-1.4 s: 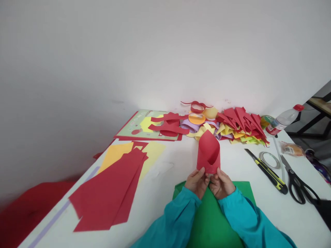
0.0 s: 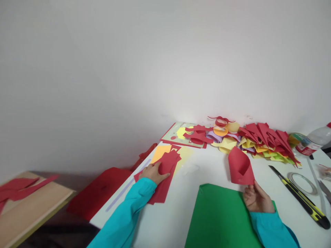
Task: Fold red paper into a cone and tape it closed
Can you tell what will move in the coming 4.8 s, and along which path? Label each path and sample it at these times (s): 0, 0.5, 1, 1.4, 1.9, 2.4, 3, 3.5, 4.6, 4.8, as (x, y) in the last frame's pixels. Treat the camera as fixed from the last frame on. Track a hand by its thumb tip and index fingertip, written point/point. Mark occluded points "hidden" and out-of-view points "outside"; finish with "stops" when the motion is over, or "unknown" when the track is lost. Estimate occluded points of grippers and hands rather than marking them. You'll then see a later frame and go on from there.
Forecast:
red paper strip: (163, 172) (181, 164) (227, 206) (234, 204) stops
left hand: (169, 172)/(161, 163) (181, 176)/(182, 159) (228, 221)/(238, 218) (215, 212)/(220, 213) (211, 200)/(208, 204) (210, 200)/(205, 205) (211, 200)/(207, 199) (234, 243)/(234, 214) (242, 243)/(241, 215) (241, 242)/(241, 215)
right hand: (253, 182)/(252, 185) (254, 185)/(253, 195) (247, 231)/(240, 225) (261, 228)/(256, 226) (257, 213)/(263, 221) (258, 213)/(264, 222) (257, 213)/(264, 223) (258, 213)/(264, 224) (264, 216)/(277, 209) (265, 217)/(277, 210)

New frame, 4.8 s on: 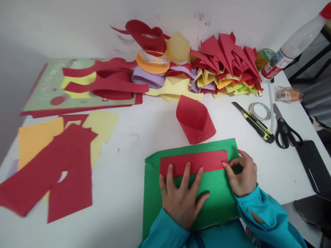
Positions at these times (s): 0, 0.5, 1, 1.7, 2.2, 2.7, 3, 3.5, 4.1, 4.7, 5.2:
red paper strip: (194, 163) (195, 164) (195, 160) (196, 147) (196, 148) (196, 147) (196, 148) (195, 148) stops
left hand: (204, 189)/(202, 169) (204, 188)/(202, 169) (208, 188)/(203, 166) (207, 175)/(201, 154) (206, 176)/(184, 154) (202, 173)/(185, 154) (205, 177)/(198, 156) (204, 175)/(198, 156) (202, 173)/(195, 155) (203, 174)/(203, 155) (194, 172)/(184, 156)
right hand: (226, 161)/(237, 150) (224, 167)/(218, 161) (213, 172)/(203, 165) (210, 163)/(203, 153) (210, 163)/(201, 155) (210, 162)/(201, 155) (209, 163)/(202, 154) (212, 164)/(207, 156) (237, 154)/(231, 152) (208, 161)/(204, 154) (211, 157)/(208, 154)

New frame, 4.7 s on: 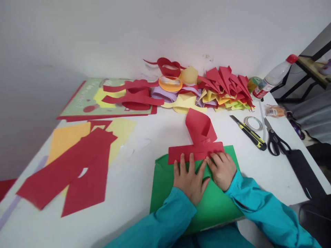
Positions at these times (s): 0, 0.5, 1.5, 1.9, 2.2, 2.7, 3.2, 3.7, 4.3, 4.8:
red paper strip: (197, 152) (196, 153) (197, 153) (196, 153) (197, 153) (195, 153) (195, 158) (194, 157) (197, 161) (188, 156)
left hand: (205, 177)/(205, 159) (197, 174)/(189, 159) (179, 178)/(174, 163) (167, 175)/(162, 163) (180, 166)/(181, 161) (192, 163)/(193, 161) (194, 168)/(195, 167) (174, 165)/(177, 165) (199, 174)/(201, 168) (185, 166)/(189, 162)
right hand: (209, 163)/(206, 158) (212, 159)/(209, 158) (222, 158)/(219, 158) (222, 158)/(219, 159) (212, 160)/(215, 154) (198, 160)/(196, 159) (199, 166)/(196, 165) (206, 165)/(203, 163) (203, 170)/(200, 167) (213, 160)/(212, 159)

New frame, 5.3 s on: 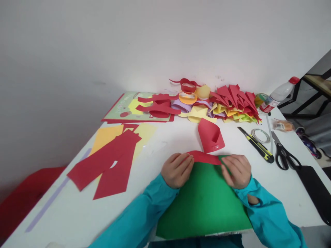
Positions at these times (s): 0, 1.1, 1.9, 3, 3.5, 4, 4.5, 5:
red paper strip: (199, 157) (197, 158) (207, 153) (210, 162) (202, 156) (200, 157) (205, 161) (207, 158)
left hand: (192, 164)/(196, 161) (206, 168)/(209, 165) (188, 158)/(192, 156) (206, 174)/(211, 171) (196, 163)/(199, 162) (197, 165)/(200, 163) (205, 172)/(211, 169) (199, 165)/(203, 164)
right hand: (222, 164)/(221, 160) (213, 165)/(207, 160) (229, 164)/(224, 157) (212, 174)/(208, 169) (224, 164)/(223, 160) (222, 166)/(221, 160) (213, 171)/(209, 166) (221, 167)/(218, 161)

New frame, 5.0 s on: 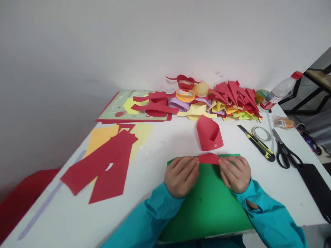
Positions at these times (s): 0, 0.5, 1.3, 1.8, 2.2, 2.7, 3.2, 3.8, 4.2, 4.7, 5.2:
red paper strip: (206, 158) (209, 160) (208, 153) (208, 161) (206, 161) (207, 163) (207, 162) (206, 162) (203, 161) (198, 162) (198, 162)
yellow and black utility knife: (257, 143) (257, 143) (257, 143) (257, 143) (257, 143) (257, 143) (257, 143) (254, 146) (245, 152) (241, 152) (244, 154)
left hand: (199, 166)/(202, 165) (207, 172)/(210, 167) (188, 158)/(192, 156) (186, 161)/(189, 154) (194, 169)/(200, 167) (197, 178)/(200, 171) (219, 171)/(216, 160) (214, 167)/(214, 164) (213, 166)/(213, 163) (219, 181)/(223, 163) unknown
right hand: (221, 167)/(218, 162) (218, 169)/(215, 165) (227, 165)/(225, 160) (226, 166)/(224, 161) (223, 169)/(220, 167) (240, 159)/(238, 156) (249, 149)/(249, 143) (255, 153)/(255, 143) (252, 162)/(247, 152) (251, 164)/(244, 154) (254, 166)/(244, 157)

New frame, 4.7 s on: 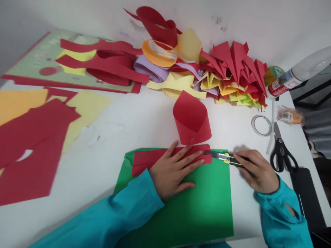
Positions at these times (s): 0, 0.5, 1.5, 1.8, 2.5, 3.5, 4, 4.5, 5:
red paper strip: (172, 158) (172, 159) (172, 159) (172, 159) (172, 159) (173, 159) (172, 159) (182, 158) (182, 157)
yellow and black utility knife: (231, 160) (234, 163) (233, 165) (233, 167) (234, 169) (228, 172) (226, 175) (229, 174) (224, 172)
right hand: (241, 168)/(234, 155) (244, 169)/(234, 159) (246, 171)/(234, 161) (243, 172)/(231, 160) (244, 173)/(231, 163) (237, 175)/(224, 165) (234, 177)/(221, 166) (239, 173)/(226, 162) (236, 174)/(223, 163)

